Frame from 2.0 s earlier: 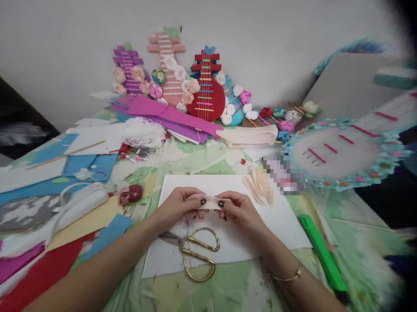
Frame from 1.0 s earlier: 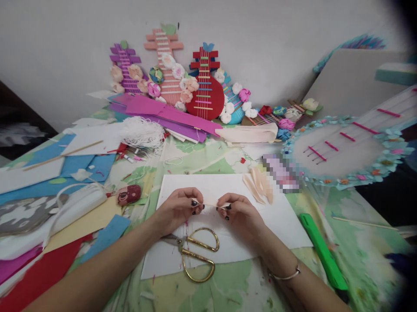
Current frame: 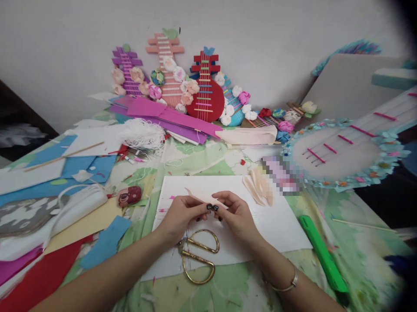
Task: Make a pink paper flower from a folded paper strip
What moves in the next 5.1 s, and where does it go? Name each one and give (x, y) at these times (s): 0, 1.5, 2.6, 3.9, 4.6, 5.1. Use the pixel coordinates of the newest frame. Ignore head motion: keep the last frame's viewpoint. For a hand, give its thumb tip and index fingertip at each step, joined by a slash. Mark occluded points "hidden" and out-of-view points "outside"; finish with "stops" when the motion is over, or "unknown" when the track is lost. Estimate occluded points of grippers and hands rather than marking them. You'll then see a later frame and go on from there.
pale pink paper petal stack: (208, 201) (212, 212) (215, 204) (211, 203) (209, 204) (209, 206)
left hand: (211, 207)/(211, 210) (207, 220)/(206, 225) (203, 205)/(202, 209) (198, 203)/(198, 202) (202, 206)/(199, 200) (198, 206)/(197, 211)
right hand: (215, 206)/(214, 198) (222, 210)/(222, 211) (233, 204)/(230, 202) (228, 205)/(226, 203) (224, 208)/(219, 208) (226, 211)/(220, 212)

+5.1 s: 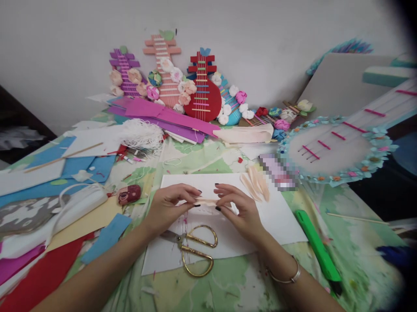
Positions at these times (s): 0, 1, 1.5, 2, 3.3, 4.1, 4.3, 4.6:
pale pink paper petal stack: (207, 202) (207, 201) (209, 203) (210, 204) (212, 208) (210, 211) (210, 210) (206, 211)
pale pink paper petal: (248, 185) (248, 185) (248, 185) (248, 185) (233, 186) (210, 207) (210, 208) hidden
left hand: (196, 202)/(195, 206) (196, 200)/(200, 190) (200, 199)/(195, 202) (201, 200)/(205, 196) (198, 210)/(202, 209) (202, 211)/(191, 209) (201, 213)/(191, 209) (203, 214)/(205, 205)
right hand: (222, 206)/(218, 207) (225, 203)/(222, 202) (223, 204)/(218, 197) (222, 203)/(221, 202) (240, 190)/(238, 190) (224, 209)/(220, 208) (225, 209)/(219, 209) (221, 211)/(218, 212)

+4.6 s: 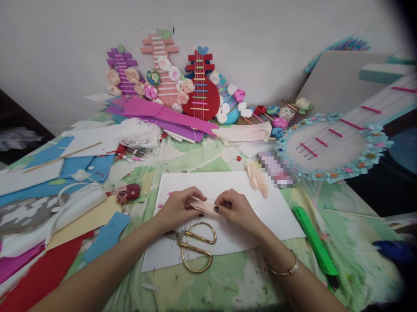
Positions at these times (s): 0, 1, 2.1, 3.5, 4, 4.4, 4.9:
pale pink paper petal stack: (205, 208) (206, 200) (207, 202) (217, 206) stops
pale pink paper petal: (251, 177) (251, 177) (251, 177) (250, 174) (244, 179) (236, 180) (232, 181)
left hand: (202, 211)/(204, 202) (193, 202)/(193, 202) (199, 204)/(201, 204) (203, 204)/(209, 204) stops
right hand: (219, 209)/(216, 209) (219, 198)/(214, 195) (219, 203)/(213, 200) (259, 181)/(257, 182) (256, 181)/(253, 178) (251, 181)/(247, 185) (247, 183)/(246, 185)

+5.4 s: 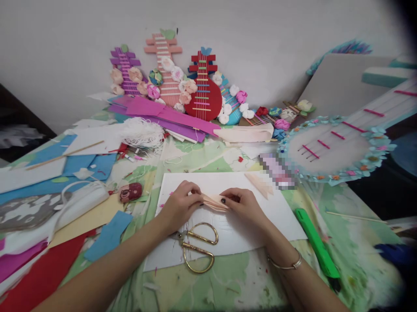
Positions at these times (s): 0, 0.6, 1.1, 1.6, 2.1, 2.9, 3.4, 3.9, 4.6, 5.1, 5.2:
pale pink paper petal: (259, 185) (259, 185) (259, 185) (259, 185) (259, 185) (259, 185) (259, 185) (259, 185) (259, 185) (252, 180) (250, 180)
left hand: (201, 200)/(204, 202) (202, 201)/(205, 201) (201, 204)/(200, 201) (202, 205)/(202, 207) (198, 205)/(196, 206) (201, 204)/(200, 206) (199, 204)/(201, 197) (203, 204)/(200, 206) stops
right hand: (224, 201)/(219, 199) (216, 214)/(214, 197) (221, 204)/(212, 202) (218, 205)/(212, 201) (220, 205)/(217, 200) (220, 205)/(218, 201) (223, 203)/(217, 200) (220, 203)/(213, 202) (240, 186)/(237, 182) (259, 186)/(257, 186) (259, 187)/(256, 186)

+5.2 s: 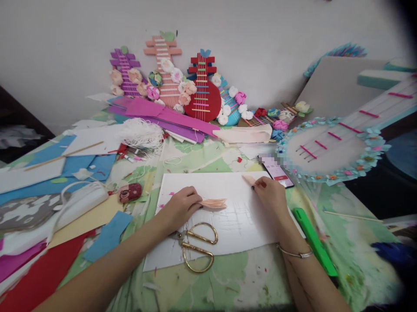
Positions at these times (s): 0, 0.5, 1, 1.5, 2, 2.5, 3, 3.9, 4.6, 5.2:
pale pink paper petal stack: (212, 204) (214, 207) (209, 205) (209, 201) (205, 201) (203, 204) (206, 203) (206, 198) (205, 196) (207, 194)
pale pink paper petal: (250, 180) (213, 196) hidden hidden hidden hidden hidden hidden hidden hidden
left hand: (201, 202)/(202, 206) (202, 204)/(204, 207) (203, 202)/(208, 196) (204, 205)/(202, 207) (202, 205)/(208, 198) (206, 208)/(208, 201) (200, 202)/(205, 203) (198, 197)/(202, 200) (201, 199)/(201, 200) (197, 198)/(197, 198)
right hand: (258, 187)/(255, 187) (227, 197)/(220, 197) (212, 213)/(210, 205) (218, 203)/(216, 205) (218, 206)/(215, 211) (217, 205)/(212, 206) (218, 208)/(214, 206) (216, 199)/(211, 200) (216, 196)/(210, 193) (221, 196)/(214, 192)

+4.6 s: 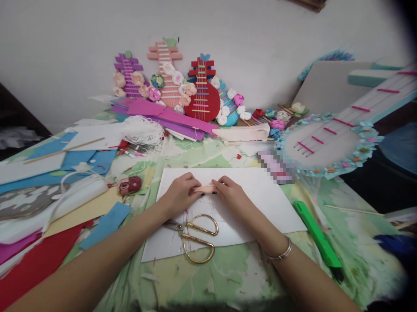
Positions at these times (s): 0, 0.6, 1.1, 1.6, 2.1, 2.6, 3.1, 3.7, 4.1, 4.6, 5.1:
left hand: (201, 191)/(202, 193) (198, 190)/(198, 191) (200, 176)/(202, 175) (202, 179)/(207, 182) (202, 180)/(206, 181) (206, 188)/(205, 186) (202, 190)/(201, 179) (196, 195)/(195, 186) (192, 195)/(194, 186) (190, 188)/(191, 187) (190, 191)/(190, 191)
right hand: (216, 189)/(211, 186) (221, 189)/(214, 185) (212, 194)/(208, 187) (213, 198)/(212, 187) (218, 198)/(219, 197) (223, 191)/(222, 187) (227, 188)/(221, 187) (227, 191)/(221, 189) (228, 191)/(222, 186) (226, 193)/(223, 193) (225, 193)/(222, 195)

